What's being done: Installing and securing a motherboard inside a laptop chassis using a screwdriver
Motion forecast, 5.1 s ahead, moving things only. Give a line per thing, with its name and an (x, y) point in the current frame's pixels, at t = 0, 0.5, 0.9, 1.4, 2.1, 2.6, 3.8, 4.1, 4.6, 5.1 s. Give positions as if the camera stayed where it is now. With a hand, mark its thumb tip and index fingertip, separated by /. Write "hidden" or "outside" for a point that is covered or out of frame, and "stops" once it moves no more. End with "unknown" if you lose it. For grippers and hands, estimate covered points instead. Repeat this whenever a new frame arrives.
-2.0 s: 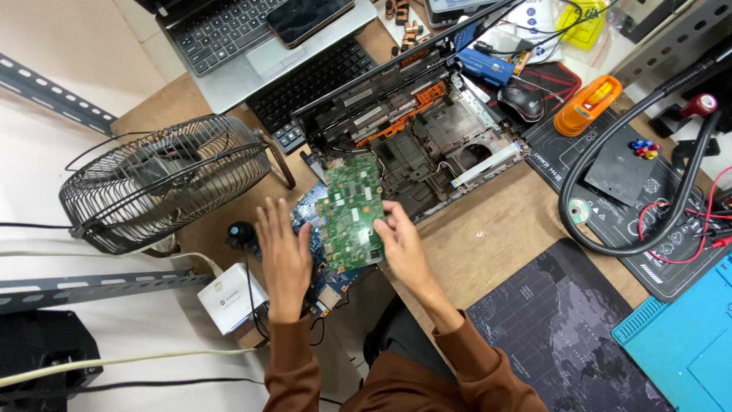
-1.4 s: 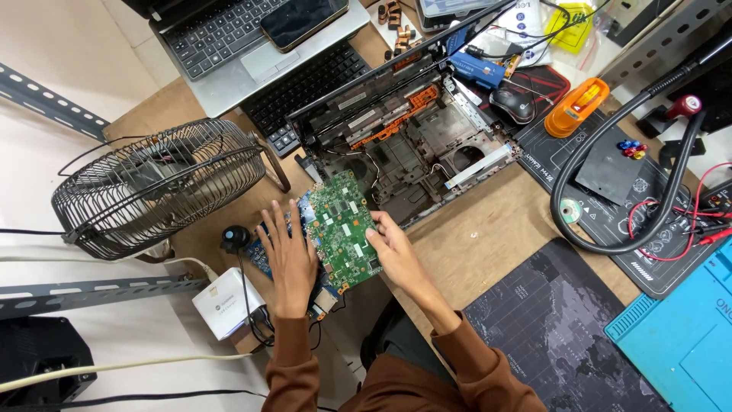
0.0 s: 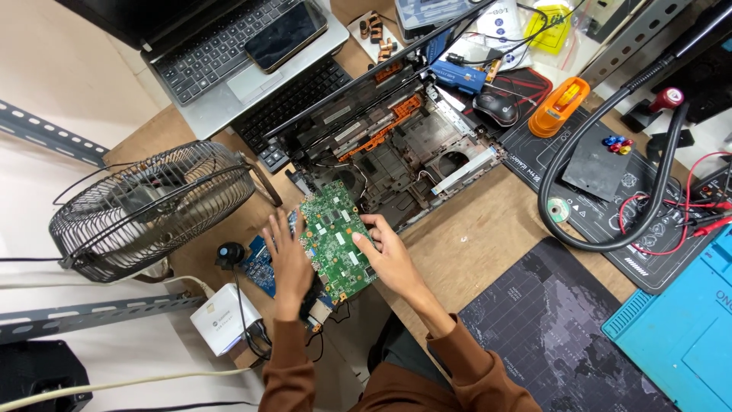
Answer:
green motherboard: (336, 240) (352, 228) (420, 189) (452, 166) (461, 164) (482, 169) (699, 331) (679, 340) (678, 296) (583, 201)
left hand: (291, 256)/(297, 210) (336, 230)/(321, 210) (401, 185)/(387, 169) (436, 165)/(420, 150) (440, 166)/(425, 151) (465, 167)/(448, 150) (651, 279)/(646, 282) (660, 290)/(664, 299) (615, 258)/(615, 246) (527, 180)/(521, 166)
right hand: (357, 236)/(358, 219) (376, 229)/(378, 205) (483, 159)/(475, 147) (513, 121)/(503, 106) (502, 129)/(488, 108) (537, 129)/(518, 111) outside/(728, 346) (677, 392)/(669, 360) (689, 354)/(705, 341) (623, 251)/(630, 236)

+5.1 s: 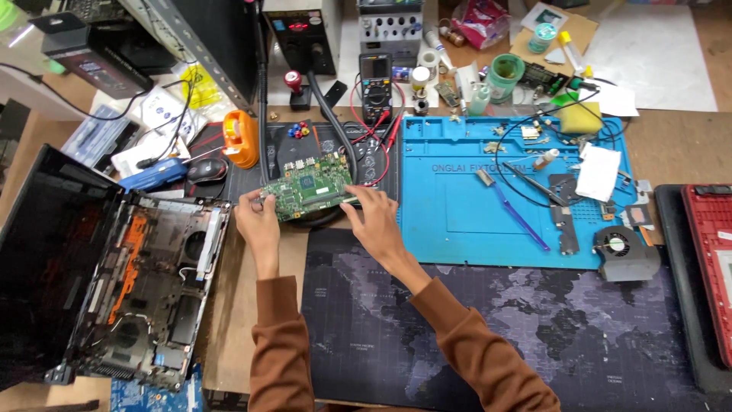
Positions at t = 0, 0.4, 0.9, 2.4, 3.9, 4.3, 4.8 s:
red laptop top case: (714, 269) (714, 269) (714, 269) outside (619, 230) (490, 237) (435, 262)
left hand: (275, 198)/(261, 194) (272, 196)/(259, 190) (368, 166)/(358, 142) outside/(690, 250) (577, 241)/(556, 228) (458, 262)/(440, 251) (413, 313)/(400, 311)
right hand: (343, 204)/(343, 188) (340, 206)/(342, 186) (460, 230)/(457, 230) outside (680, 203)/(712, 213) (521, 195)/(545, 194) (438, 217)/(456, 210)

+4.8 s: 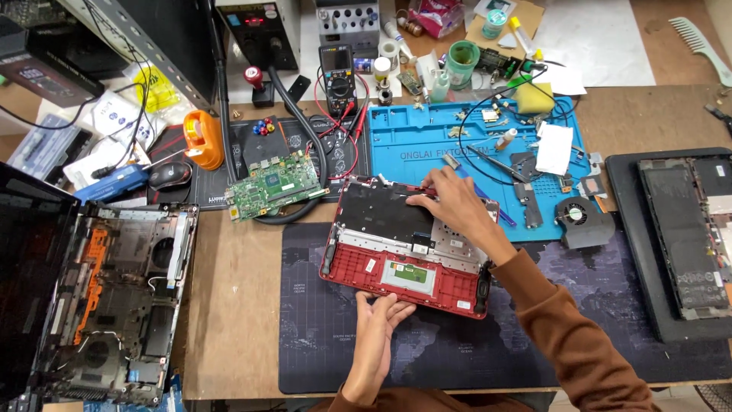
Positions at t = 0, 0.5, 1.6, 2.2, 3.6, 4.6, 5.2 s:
blue toothbrush: (480, 193) (480, 193) (459, 168) (433, 116) outside (353, 9) (353, 9)
left hand: (390, 293)/(378, 294) (390, 295)/(384, 295) (372, 224)/(380, 231) (381, 153)/(379, 148) (374, 149)/(375, 146) (383, 159)/(377, 147) (381, 159)/(376, 146)
right hand: (407, 200)/(425, 192) (386, 197)/(402, 189) (462, 172)/(461, 157) (443, 113)/(450, 96) outside (484, 168)/(481, 154) (506, 160)/(506, 156)

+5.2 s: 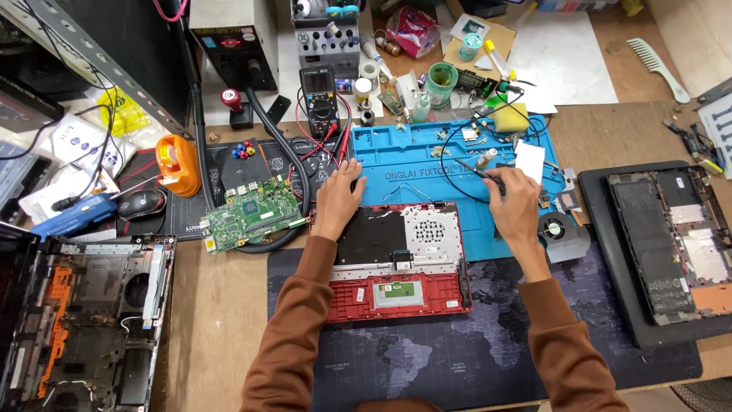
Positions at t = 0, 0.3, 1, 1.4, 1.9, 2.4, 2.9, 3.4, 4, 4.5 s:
metal tweezers: (485, 175) (462, 180) (405, 187) (354, 71) (346, 37) (343, 39) hidden hidden hidden hidden
right hand: (487, 178)/(487, 173) (470, 185)/(469, 179) (417, 181)/(415, 171) (355, 62)/(359, 58) (330, 32)/(333, 31) (331, 32)/(336, 31) (335, 49)/(339, 33) (371, 160)/(370, 159) (452, 195)/(440, 187) (452, 198)/(439, 189)

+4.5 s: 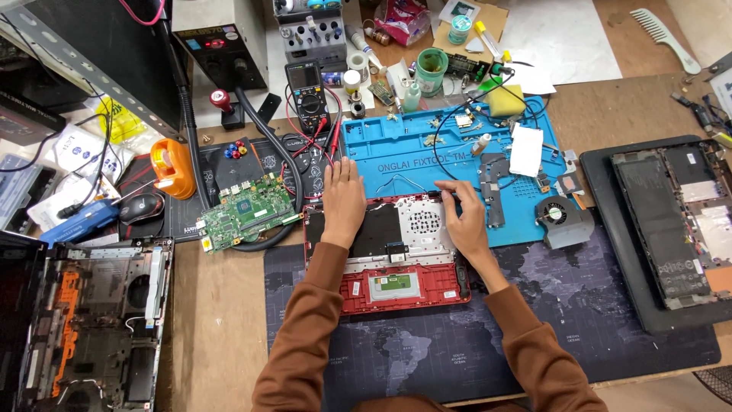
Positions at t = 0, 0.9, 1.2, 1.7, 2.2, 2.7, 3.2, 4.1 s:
green motherboard: (248, 212) (248, 212) (248, 212) (248, 212) (243, 213) (244, 214) (288, 213) (349, 225)
left hand: (362, 175)/(352, 159) (337, 182)/(348, 165) (309, 200)/(321, 186) (214, 229)/(217, 227) (211, 246)/(196, 241) (210, 248)/(196, 239) (245, 251)/(235, 233) (295, 254)/(299, 233)
right hand: (448, 190)/(435, 181) (446, 190)/(434, 181) (440, 189)/(430, 183) (319, 220)/(330, 223) (289, 217)/(285, 198) (281, 209)/(284, 193) (328, 206)/(331, 191) (398, 225)/(397, 216)

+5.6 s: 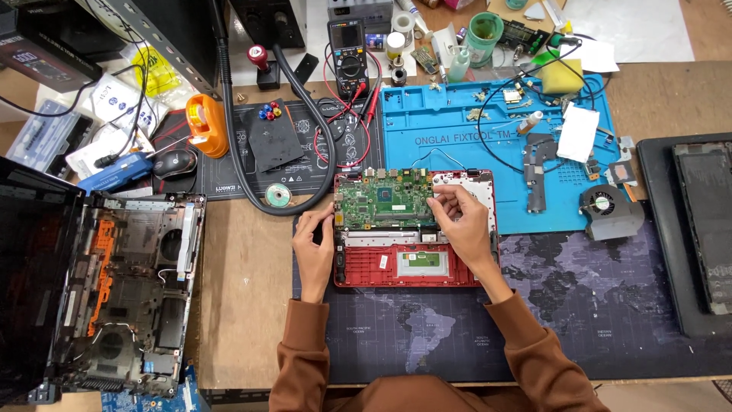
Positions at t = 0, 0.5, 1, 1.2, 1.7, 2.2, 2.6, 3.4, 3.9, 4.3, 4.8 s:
left hand: (329, 218)/(334, 205) (332, 217)/(335, 205) (335, 217)/(337, 206) (336, 216)/(337, 207) (337, 216)/(338, 208) (366, 168)/(367, 162) (371, 166)/(367, 168) (338, 199)/(344, 195) (341, 209)/(346, 201) (341, 209)/(346, 201) (354, 217)/(345, 195)
right hand: (430, 201)/(433, 190) (429, 202)/(432, 193) (429, 203)/(432, 194) (429, 204)/(432, 195) (430, 205)/(432, 191) (428, 203)/(430, 187) (428, 202)/(429, 189) (432, 201)/(426, 190) (431, 200)/(426, 191) (431, 199)/(426, 190) (483, 225)/(494, 200)

